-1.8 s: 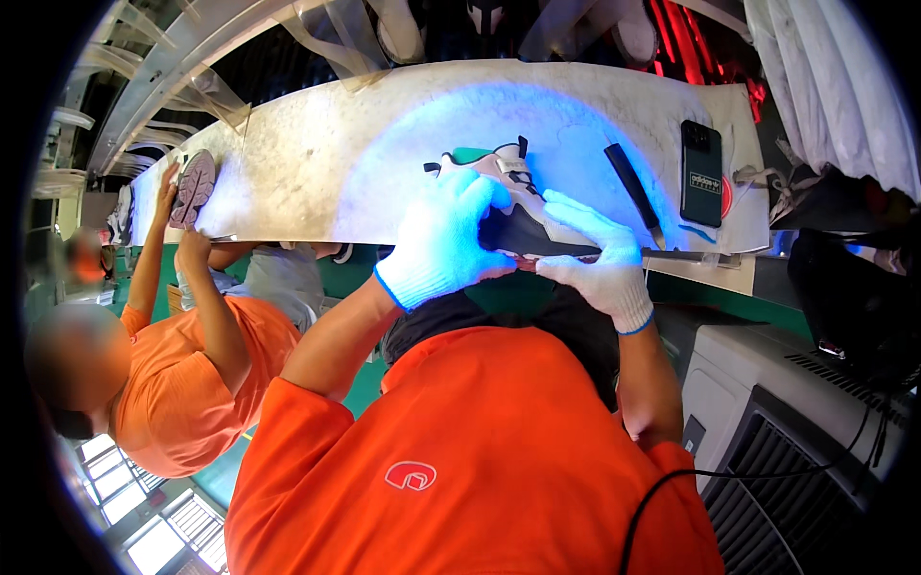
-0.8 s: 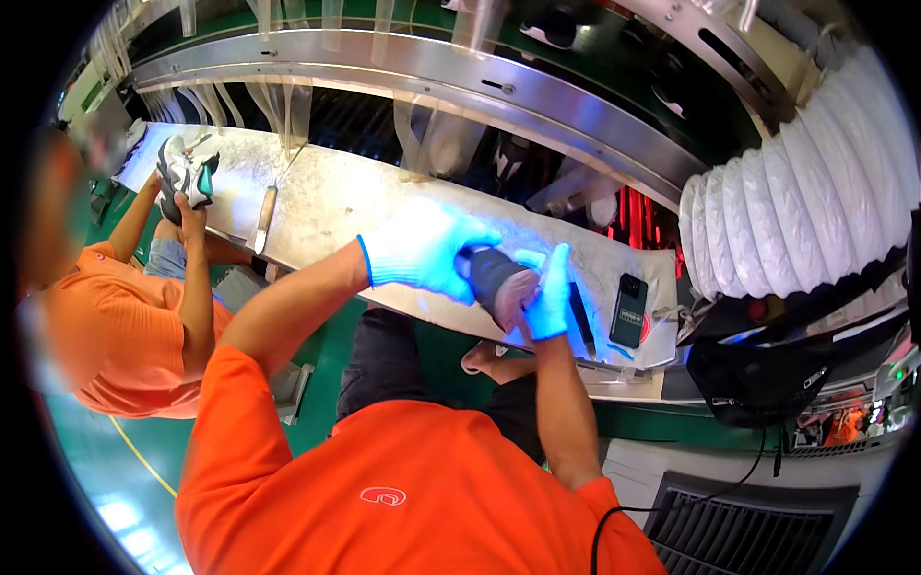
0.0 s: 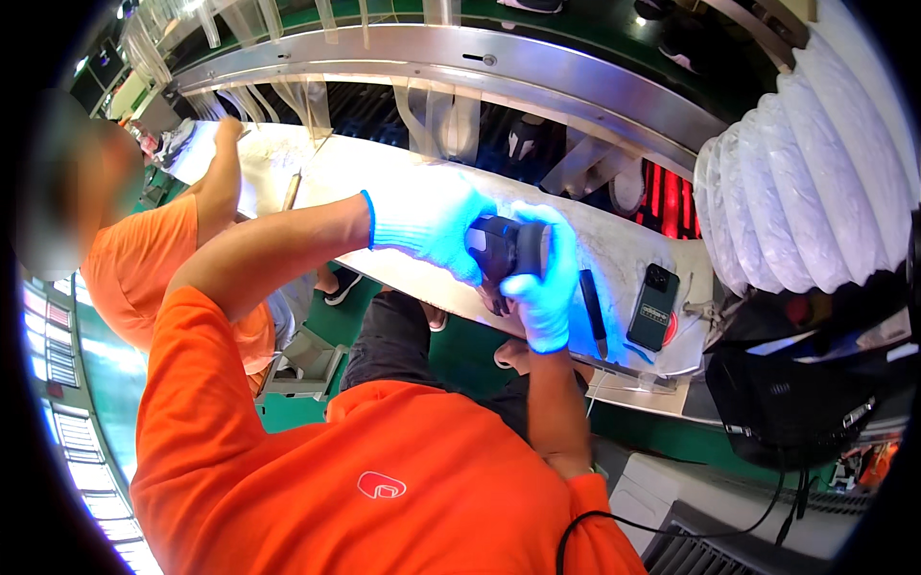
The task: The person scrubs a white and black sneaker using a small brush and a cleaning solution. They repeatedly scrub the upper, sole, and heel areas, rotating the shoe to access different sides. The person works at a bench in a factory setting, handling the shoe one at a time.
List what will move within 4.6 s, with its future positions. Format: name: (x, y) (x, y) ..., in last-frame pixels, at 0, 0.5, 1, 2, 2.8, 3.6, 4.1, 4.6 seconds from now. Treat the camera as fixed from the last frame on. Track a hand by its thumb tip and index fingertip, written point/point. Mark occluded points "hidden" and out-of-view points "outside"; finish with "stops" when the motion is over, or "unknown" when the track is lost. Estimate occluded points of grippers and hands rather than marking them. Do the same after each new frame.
white and black sneaker: (504, 254) (515, 281) (507, 278) (554, 296) (518, 328) (441, 273) (433, 272) (431, 273)
black-handled knife: (593, 309) (593, 309) (593, 309) (593, 309) (593, 309) (593, 309) (573, 283) (483, 263)
left hand: (474, 279)/(479, 232) (471, 303)/(489, 246) (462, 293)/(487, 241) (509, 313)/(512, 283) (498, 377)/(511, 339) (425, 349)/(410, 231) (411, 331)/(402, 231) (422, 337)/(408, 229)
right hand: (519, 290)/(552, 207) (515, 354)/(559, 238) (492, 337)/(539, 246) (575, 306)/(605, 258) (555, 362)/(575, 318) (539, 303)/(593, 277) (560, 279)/(571, 274) (534, 207)/(511, 226)

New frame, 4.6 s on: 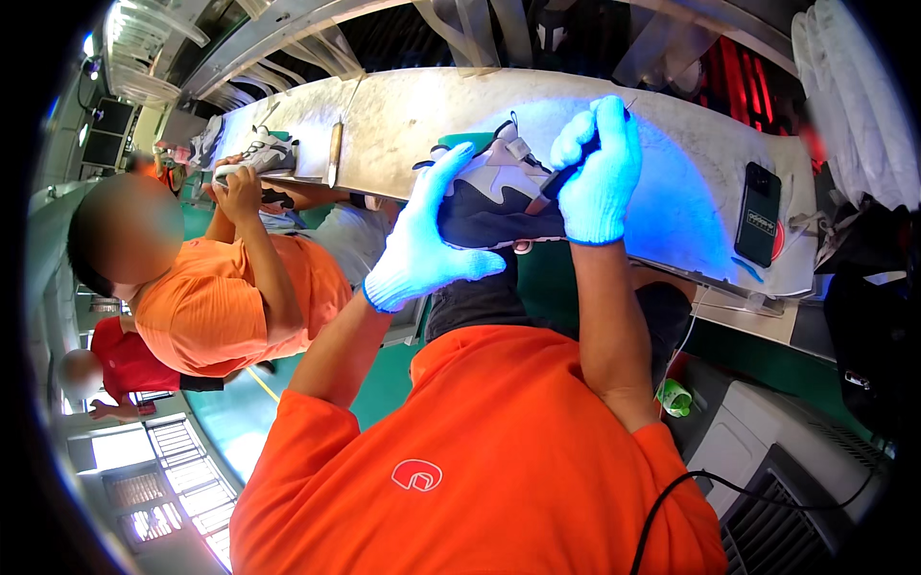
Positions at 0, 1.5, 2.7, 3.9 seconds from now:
white and black sneaker: (504, 194) (493, 189) (503, 203) (556, 178)
black-handled knife: (564, 172) (544, 177) hidden (645, 157)
left hand: (505, 272)/(466, 148) (480, 231)/(469, 154) (507, 250)/(456, 142) (504, 209)/(503, 136)
right hand: (611, 98)/(589, 125) (594, 108)/(571, 120) (523, 263)/(548, 190) (622, 155)/(616, 159)

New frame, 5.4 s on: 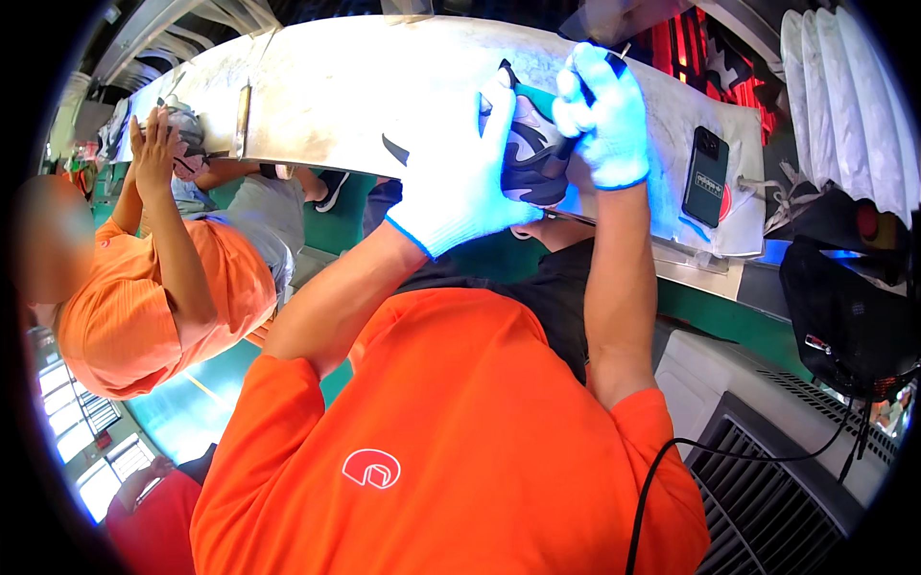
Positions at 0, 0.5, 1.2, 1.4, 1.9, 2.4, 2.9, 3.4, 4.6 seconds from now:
white and black sneaker: (521, 147) (523, 154) (519, 157) (519, 153) (509, 156) (511, 160) (504, 162) (516, 154) (508, 167)
black-handled knife: (602, 75) (631, 137) (631, 137) (631, 137) (631, 137) (631, 137) (631, 137) (631, 137) (577, 199)
left hand: (534, 198)/(503, 76) (524, 209)/(496, 98) (521, 220)/(500, 117) (511, 212)/(498, 100) (482, 206)/(473, 113) (487, 209)/(473, 124) (468, 218)/(461, 121) (504, 209)/(479, 129) (509, 224)/(484, 134)
right hand: (585, 53)/(575, 66) (580, 176)/(598, 120) (521, 198)/(526, 156) (516, 188)/(531, 143) (508, 194)/(560, 138) (496, 200)/(566, 141) (492, 203)/(566, 147) (521, 210)/(538, 174) (591, 163)/(583, 169)

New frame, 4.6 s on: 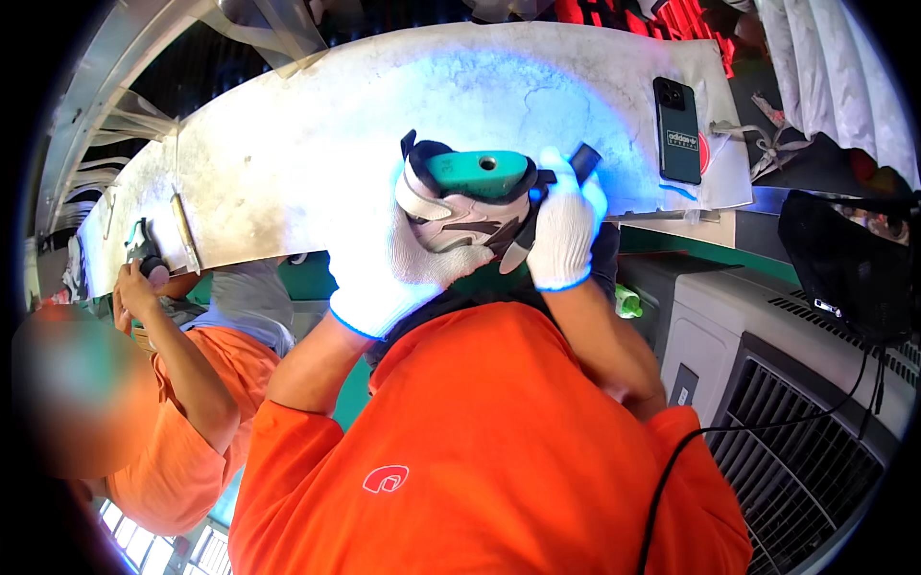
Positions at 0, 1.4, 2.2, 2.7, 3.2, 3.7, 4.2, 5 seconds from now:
white and black sneaker: (463, 198) (439, 212) (453, 95) (449, 100) (418, 120) (442, 201) (450, 214) (496, 240)
black-handled knife: (547, 207) (483, 131) (539, 147) (546, 143) (601, 167) stops
left hand: (484, 258)/(426, 172) (435, 238)/(414, 186) (438, 149)/(410, 62) (444, 155)/(404, 66) (369, 186)/(348, 135) (365, 297)/(354, 218) (369, 280)/(360, 221) (446, 242)/(391, 178)
right hand: (551, 156)/(544, 165) (458, 136)/(458, 143) (503, 146)/(518, 134) (523, 151)/(548, 135) (477, 80)/(497, 48) (519, 170)/(510, 105) (519, 196)/(521, 122) (553, 221)/(534, 180)

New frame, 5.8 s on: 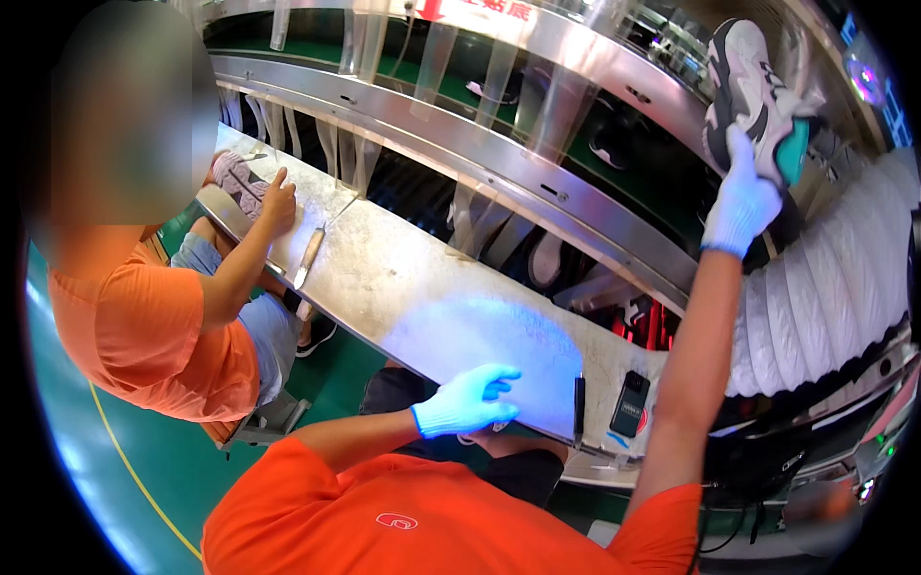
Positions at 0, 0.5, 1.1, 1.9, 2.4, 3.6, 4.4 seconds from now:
white and black sneaker: (751, 103) (692, 59) hidden hidden hidden hidden hidden
white sneaker upper on green last: hidden hidden hidden (465, 361) (468, 377) (529, 398) (516, 413)
black and pink shoe sole: hidden hidden hidden hidden (518, 385) (531, 449) (511, 453)
left hand: (513, 410)/(514, 372) (466, 385)/(466, 361) (543, 279)/(535, 270) (444, 397)/(448, 393) (439, 447)/(433, 399) (517, 429)/(525, 425) (506, 462)/(488, 449)
right hand: (734, 129)/(758, 137) (670, 95)/(687, 81) (579, 145)/(582, 149) (604, 182)/(606, 175) (498, 451)/(514, 432) (550, 445)/(564, 428) (503, 464)/(527, 455)

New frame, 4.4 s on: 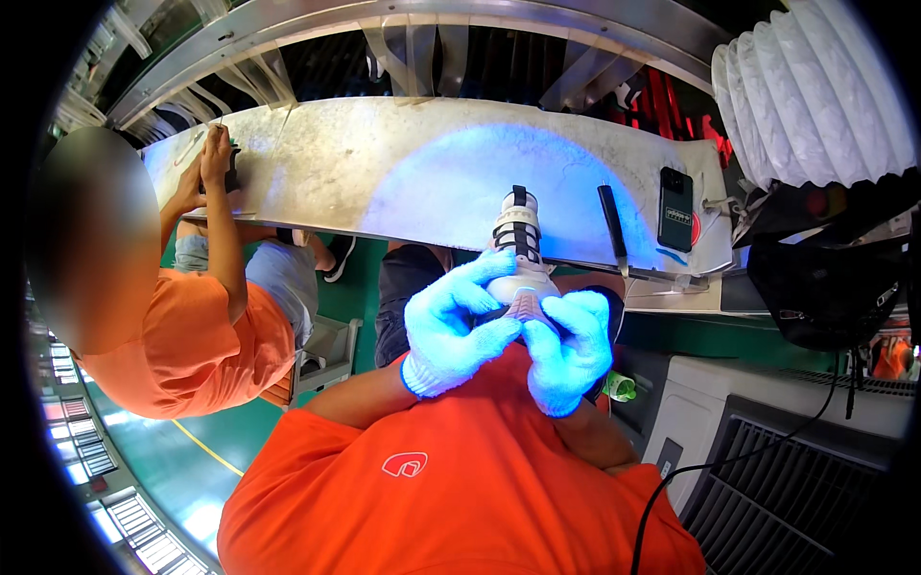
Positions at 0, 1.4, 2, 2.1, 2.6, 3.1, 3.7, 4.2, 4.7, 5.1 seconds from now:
white sneaker upper on green last: (518, 252) (510, 253) (504, 247) (502, 247) (504, 251) (503, 252) (496, 249) (489, 240) (498, 230) (499, 228)
black and pink shoe sole: (525, 308) (526, 322) (491, 309) (488, 306) (493, 311) (492, 312) (483, 301) (479, 300) (478, 295) (465, 287)
left hand: (520, 322)/(493, 311) (490, 313)/(501, 273) (476, 315)/(485, 260) (476, 316)/(482, 256) (487, 329)/(485, 265) (488, 333)/(486, 266) (474, 317)/(474, 258) (468, 295)/(470, 251) (473, 294)/(475, 252) (474, 308)/(478, 261)
right hand: (523, 323)/(546, 305) (491, 322)/(540, 288) (475, 313)/(520, 256) (474, 315)/(514, 252) (480, 324)/(521, 262) (476, 321)/(522, 270) (468, 305)/(514, 271) (449, 304)/(498, 271) (447, 300)/(489, 270) (439, 297)/(483, 264)

